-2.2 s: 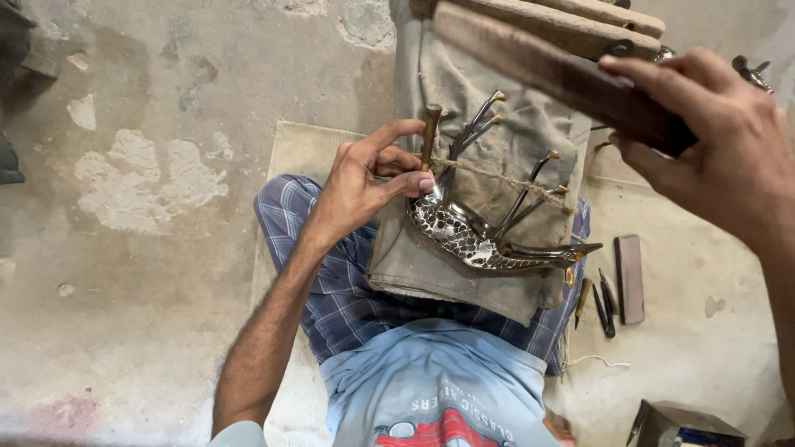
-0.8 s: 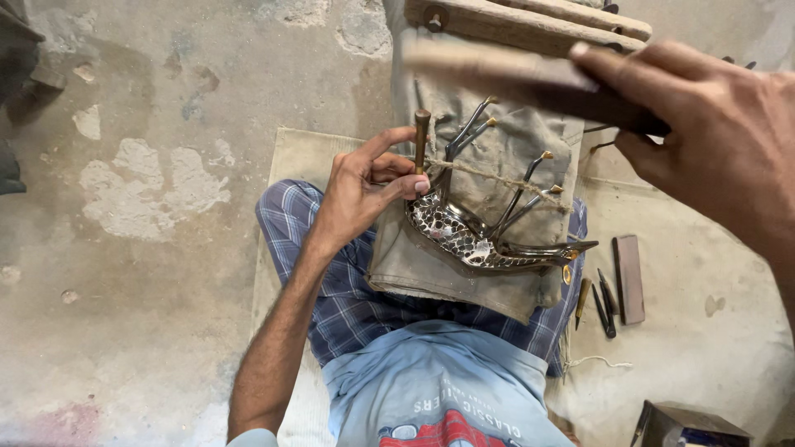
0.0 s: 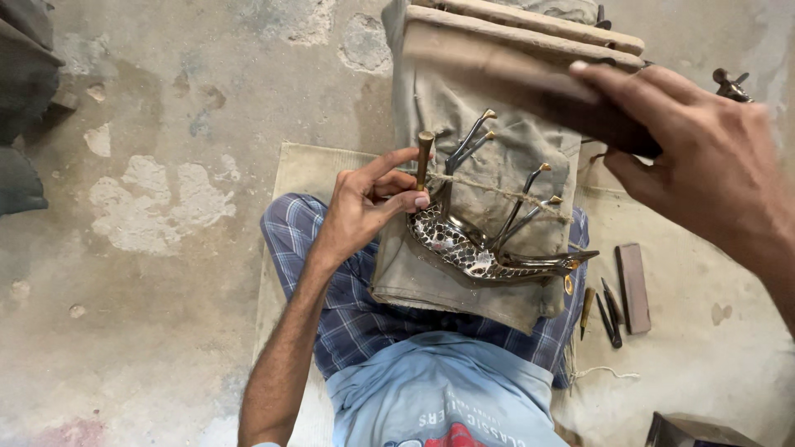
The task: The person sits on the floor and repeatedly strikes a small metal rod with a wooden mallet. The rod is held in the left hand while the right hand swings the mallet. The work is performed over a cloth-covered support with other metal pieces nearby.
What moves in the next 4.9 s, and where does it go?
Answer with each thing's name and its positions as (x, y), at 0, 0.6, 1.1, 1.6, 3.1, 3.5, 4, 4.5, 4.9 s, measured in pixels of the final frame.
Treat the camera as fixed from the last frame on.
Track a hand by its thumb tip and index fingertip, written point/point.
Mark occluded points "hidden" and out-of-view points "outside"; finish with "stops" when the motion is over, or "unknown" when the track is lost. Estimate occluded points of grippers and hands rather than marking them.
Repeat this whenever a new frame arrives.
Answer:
wooden mallet: (574, 104) (574, 133) (570, 134) (564, 129) (568, 158) (595, 151) (595, 137) (600, 131) (614, 104)
small metal rod: (424, 163) (423, 165) (420, 168) (419, 163) (413, 182) (427, 145) (448, 144) stops
left hand: (421, 199)/(418, 153) (419, 201)/(420, 153) (415, 201)/(419, 157) (417, 202)/(414, 153) (409, 204)/(416, 169) (435, 182)/(419, 133) (451, 184)/(442, 134) stops
right hand: (610, 154)/(590, 67) (610, 165)/(565, 101) (611, 162)/(568, 105) (608, 160)/(563, 98) (601, 184)/(564, 129) (616, 184)/(615, 124) (602, 167)/(591, 107) (607, 161)/(587, 96) (629, 149)/(621, 69)

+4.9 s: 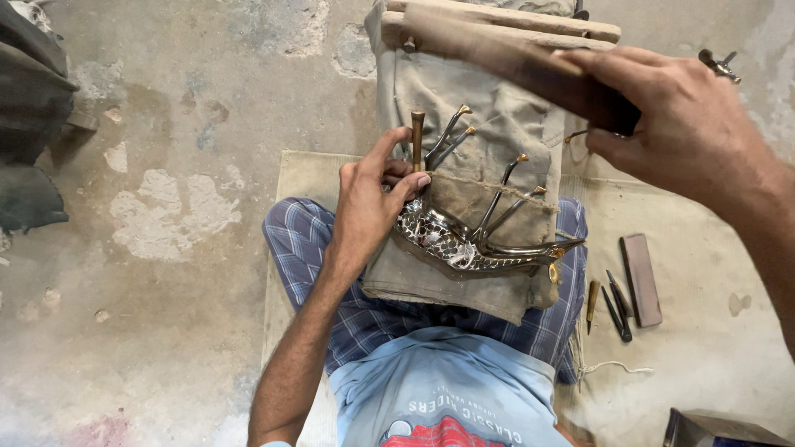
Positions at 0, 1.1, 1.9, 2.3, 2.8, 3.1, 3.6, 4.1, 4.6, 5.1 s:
wooden mallet: (569, 89) (581, 110) (571, 84) (575, 116) (580, 121) (568, 98) (570, 101) (573, 80) (573, 117) (574, 120)
right hand: (593, 133)/(569, 54) (612, 144)/(570, 82) (586, 143)/(585, 70) (591, 146)/(566, 87) (592, 143)/(550, 91) (593, 134)/(557, 63) (576, 143)/(538, 68) (590, 126)/(570, 45) (602, 145)/(550, 80) (596, 144)/(554, 89)

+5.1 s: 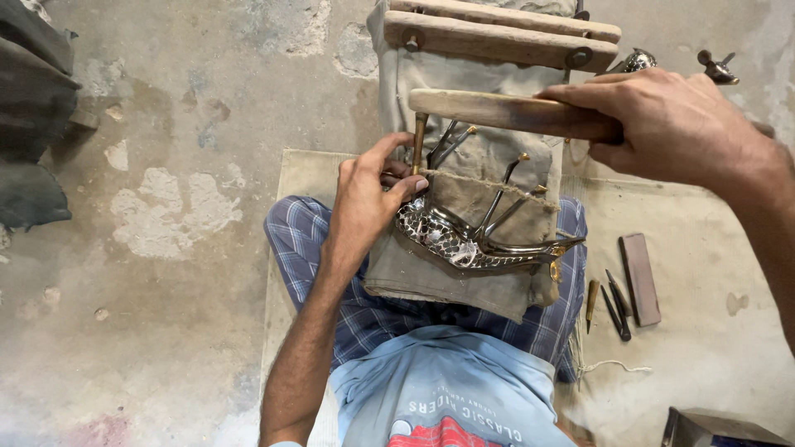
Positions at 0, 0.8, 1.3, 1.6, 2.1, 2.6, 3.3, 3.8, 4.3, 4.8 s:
wooden mallet: (576, 119) (568, 99) (573, 113) (568, 81) (569, 100) (566, 77) (572, 118) (561, 83) (564, 90) (570, 113)
right hand: (598, 143)/(556, 89) (593, 142)/(550, 72) (592, 142)/(557, 88) (599, 128)/(575, 75) (586, 144)/(544, 79) (577, 125)/(573, 52) (596, 150)/(560, 78) (588, 131)/(565, 56) (582, 133)/(556, 59) (592, 146)/(558, 84)

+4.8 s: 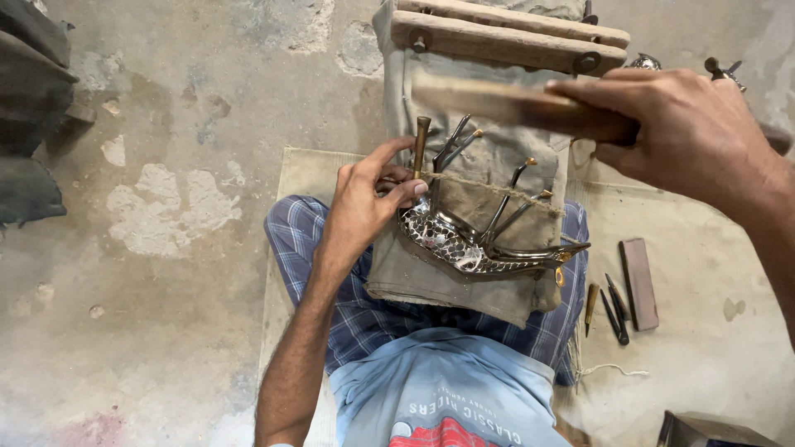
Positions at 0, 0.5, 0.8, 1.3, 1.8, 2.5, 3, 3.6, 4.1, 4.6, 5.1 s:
wooden mallet: (579, 115) (585, 125) (582, 122) (583, 126) (593, 149) (580, 126) (586, 96) (586, 97) (593, 93) (590, 136) (578, 154)
small metal rod: (420, 148) (419, 149) (420, 149) (426, 153) (417, 152) (427, 149) (428, 151) (429, 152) (431, 152) (419, 162) (430, 179)
left hand: (423, 187)/(416, 143) (425, 186)/(415, 143) (424, 186)/(416, 142) (424, 193)/(422, 145) (424, 188)/(416, 144) (433, 188)/(422, 144) (434, 187)/(423, 141) (436, 187)/(425, 141) (433, 188)/(424, 145) (428, 191)/(419, 148) (437, 203)/(424, 162)
right hand: (600, 149)/(568, 86) (609, 156)/(574, 91) (615, 157)/(570, 94) (612, 166)/(578, 99) (622, 177)/(581, 113) (591, 157)/(580, 83) (593, 150)/(593, 92) (605, 150)/(594, 82) (593, 143)/(593, 81) (610, 177)/(598, 103) (593, 192)/(595, 131)

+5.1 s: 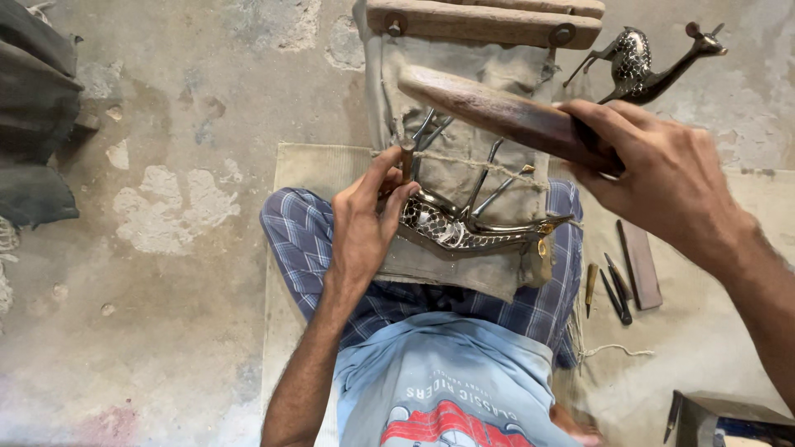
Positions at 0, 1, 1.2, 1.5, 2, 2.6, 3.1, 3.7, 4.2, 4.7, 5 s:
wooden mallet: (554, 130) (550, 134) (554, 139) (576, 147) (557, 142) (567, 151) (574, 148) (561, 125) (571, 145) (555, 142) (557, 142)
right hand: (572, 169)/(569, 106) (576, 164)/(561, 94) (586, 162)/(556, 99) (588, 156)/(548, 124) (576, 161)/(555, 112) (572, 157)/(537, 124) (583, 152)/(549, 119) (579, 161)/(579, 86) (585, 152)/(543, 118) (581, 153)/(551, 106) (570, 145)/(543, 102)

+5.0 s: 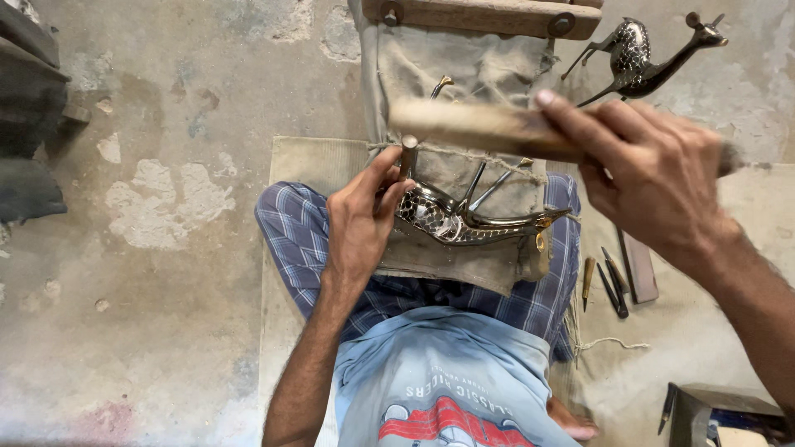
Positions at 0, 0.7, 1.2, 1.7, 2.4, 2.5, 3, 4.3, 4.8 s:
wooden mallet: (556, 137) (563, 145) (566, 145) (559, 139) (555, 153) (565, 146) (552, 144) (566, 149) (566, 151)
right hand: (570, 140)/(541, 96) (575, 157)/(539, 111) (580, 149)/(542, 113) (569, 146)/(539, 105) (566, 164)/(554, 109) (582, 155)/(548, 109) (568, 153)/(566, 96) (575, 154)/(545, 114) (569, 155)/(551, 118)

